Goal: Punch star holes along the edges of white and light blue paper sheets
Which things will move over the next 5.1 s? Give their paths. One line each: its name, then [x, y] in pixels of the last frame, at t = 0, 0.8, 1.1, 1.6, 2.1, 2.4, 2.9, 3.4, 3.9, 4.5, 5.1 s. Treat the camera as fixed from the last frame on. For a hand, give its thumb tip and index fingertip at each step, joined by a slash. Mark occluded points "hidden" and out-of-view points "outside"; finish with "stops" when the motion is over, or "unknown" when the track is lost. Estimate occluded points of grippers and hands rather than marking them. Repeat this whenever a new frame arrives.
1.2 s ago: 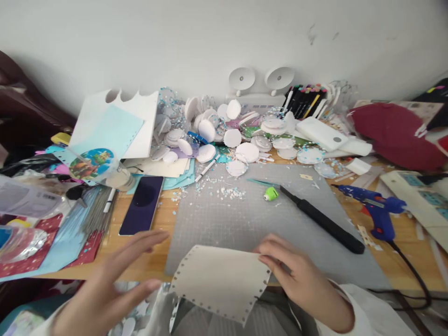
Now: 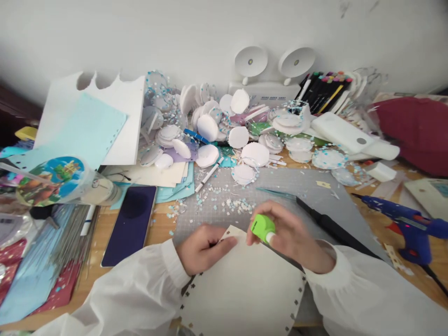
white paper sheet with star holes: [243, 287] [245, 295] [244, 296] [245, 296] [245, 297] [246, 298] [246, 300] [241, 305] [239, 310] [242, 302] [245, 292]
green star hole punch: [263, 228] [251, 229] [245, 233] [244, 239] [245, 239] [246, 239] [248, 240] [237, 246] [237, 250] [244, 238] [260, 211]
left hand: [240, 239]/[226, 257] [242, 242]/[218, 256] [239, 242]/[219, 254] [239, 244]/[216, 253] [239, 244]/[217, 253] [240, 246]/[217, 255] [237, 259]/[232, 250] [250, 277]/[225, 251] [248, 276]/[225, 253] [242, 263]/[225, 249] [227, 237]/[216, 251]
right hand: [262, 235]/[255, 219] [251, 243]/[248, 219] [244, 247]/[241, 225] [241, 257]/[237, 233] [241, 259]/[236, 235] [241, 259]/[238, 239] [243, 254]/[241, 240] [236, 255]/[237, 249] [233, 257]/[235, 252] [237, 252]/[237, 236] [268, 207]/[250, 219]

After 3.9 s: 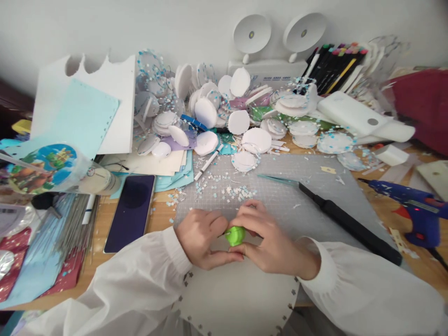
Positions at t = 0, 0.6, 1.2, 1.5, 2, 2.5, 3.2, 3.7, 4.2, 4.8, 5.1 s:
white paper sheet with star holes: [237, 292] [240, 284] [243, 276] [243, 274] [243, 275] [240, 274] [241, 275] [240, 276] [239, 281] [233, 290] [234, 288]
green star hole punch: [235, 236] [243, 224] [260, 197] [263, 196] [259, 194] [249, 217] [247, 220] [245, 221] [244, 224] [238, 232] [238, 230]
left hand: [247, 261]/[223, 239] [240, 248]/[224, 236] [225, 224]/[214, 238] [225, 221]/[213, 235] [226, 221]/[213, 235] [225, 221]/[213, 235] [225, 221]/[215, 236] [226, 224]/[217, 238] [238, 242]/[226, 234] [246, 258]/[224, 239] [245, 255]/[224, 237]
right hand: [232, 243]/[233, 238] [236, 237]/[235, 222] [267, 192]/[249, 205] [267, 196]/[252, 197] [263, 194]/[246, 192] [241, 230]/[240, 213] [240, 236]/[240, 223] [239, 239]/[235, 219] [238, 235]/[238, 227] [237, 240]/[236, 237] [233, 240]/[236, 235]

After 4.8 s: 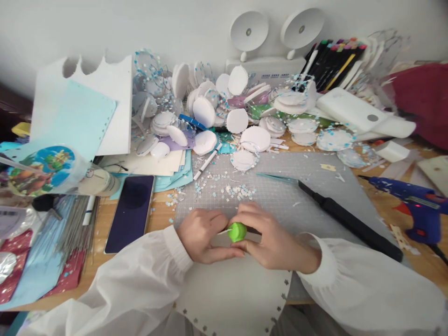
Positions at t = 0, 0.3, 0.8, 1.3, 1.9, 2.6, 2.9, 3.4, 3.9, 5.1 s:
white paper sheet with star holes: [233, 288] [234, 287] [236, 282] [234, 280] [232, 281] [238, 274] [238, 273] [237, 275] stops
green star hole punch: [237, 231] [237, 229] [243, 227] [243, 225] [239, 228] [247, 211] [260, 189] [254, 214] stops
left hand: [245, 257]/[224, 238] [245, 254]/[224, 236] [229, 219]/[229, 229] [224, 214]/[225, 229] [243, 248]/[232, 229] [228, 216]/[239, 211] [231, 218]/[235, 218] [233, 221]/[237, 219] stops
right hand: [237, 239]/[236, 236] [233, 239]/[236, 234] [235, 242]/[240, 231] [236, 238]/[241, 229] [239, 235]/[237, 230] [241, 220]/[241, 214] [256, 196]/[252, 191] [242, 219]/[240, 218] [242, 220]/[240, 221] [243, 221]/[242, 218]

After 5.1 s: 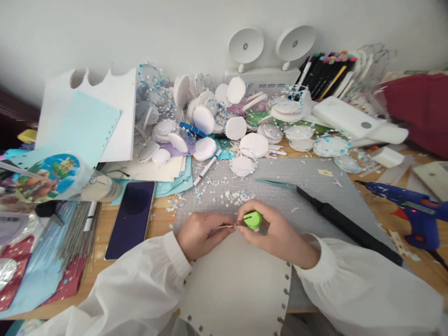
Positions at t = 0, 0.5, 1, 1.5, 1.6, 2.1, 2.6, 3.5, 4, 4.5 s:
white paper sheet with star holes: [237, 284] [237, 284] [237, 283] [237, 283] [237, 283] [237, 284] [237, 284] [237, 281] [234, 274] [233, 273]
green star hole punch: [253, 220] [252, 220] [252, 218] [254, 215] [261, 210] [258, 207] [257, 210] [259, 202] [248, 214] [247, 214]
left hand: [232, 229]/[236, 228] [232, 228]/[236, 229] [232, 229]/[236, 229] [233, 229]/[235, 230] [233, 229]/[234, 230] [232, 229]/[235, 230] [232, 229]/[234, 231] [231, 226]/[233, 227] [227, 215]/[226, 218] [227, 216]/[225, 219]
right hand: [242, 226]/[241, 223] [242, 225]/[241, 222] [243, 224]/[241, 221] [244, 219]/[243, 217] [248, 214]/[247, 211] [249, 211]/[245, 205] [247, 212]/[245, 208] [248, 206]/[248, 199] [244, 227]/[239, 209] [243, 228]/[238, 209]

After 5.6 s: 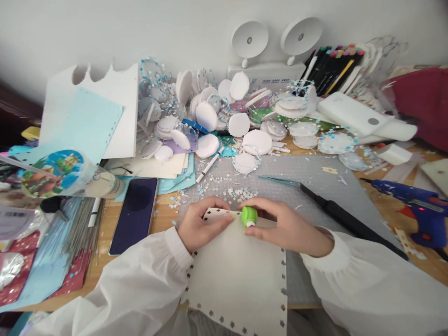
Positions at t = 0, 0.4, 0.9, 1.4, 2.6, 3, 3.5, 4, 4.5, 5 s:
white paper sheet with star holes: [237, 270] [238, 268] [239, 270] [245, 272] [250, 277] [230, 278] [236, 286] [237, 283] [230, 278] [229, 279]
green star hole punch: [249, 217] [249, 218] [248, 218] [247, 218] [246, 223] [246, 224] [247, 229] [248, 227] stops
left hand: [233, 216]/[229, 214] [233, 215]/[230, 217] [232, 216]/[231, 219] [249, 227]/[238, 212] [229, 227]/[222, 227] [212, 221]/[213, 228] [250, 246]/[232, 226] [251, 233]/[237, 222] [247, 242]/[228, 210] [248, 243]/[232, 217]
right hand: [245, 229]/[239, 209] [244, 232]/[240, 214] [244, 226]/[241, 216] [246, 221]/[245, 218] [242, 233]/[239, 221] [241, 234]/[239, 222] [245, 235]/[243, 230] [249, 227]/[250, 229] [244, 233]/[241, 221] [246, 232]/[244, 224]

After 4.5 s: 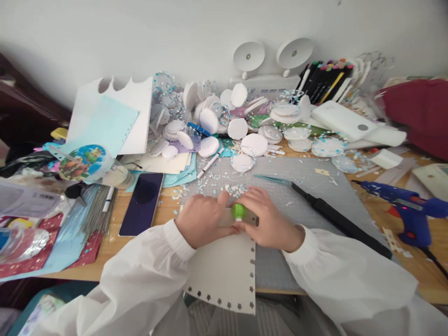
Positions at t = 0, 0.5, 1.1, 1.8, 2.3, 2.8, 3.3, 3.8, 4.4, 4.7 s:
white paper sheet with star holes: [221, 259] [219, 260] [219, 256] [212, 254] [212, 258] [209, 261] [210, 265] [211, 263] [210, 266] [208, 268]
green star hole punch: [239, 212] [239, 214] [240, 213] [241, 211] [240, 214] [243, 203] [252, 188] [256, 183] stops
left hand: [238, 230]/[223, 203] [239, 232]/[226, 208] [242, 224]/[229, 211] [225, 224]/[224, 201] [245, 227]/[231, 210] [239, 230]/[227, 202] [236, 218]/[227, 218] [231, 214]/[227, 218] [231, 214]/[228, 218] [229, 217]/[228, 223]
right hand: [235, 221]/[233, 211] [237, 221]/[236, 214] [240, 217]/[240, 215] [236, 219]/[235, 208] [242, 219]/[241, 216] [237, 213]/[237, 206] [258, 179]/[237, 187] [248, 187]/[249, 185] [249, 187]/[248, 189] [248, 188]/[254, 181]

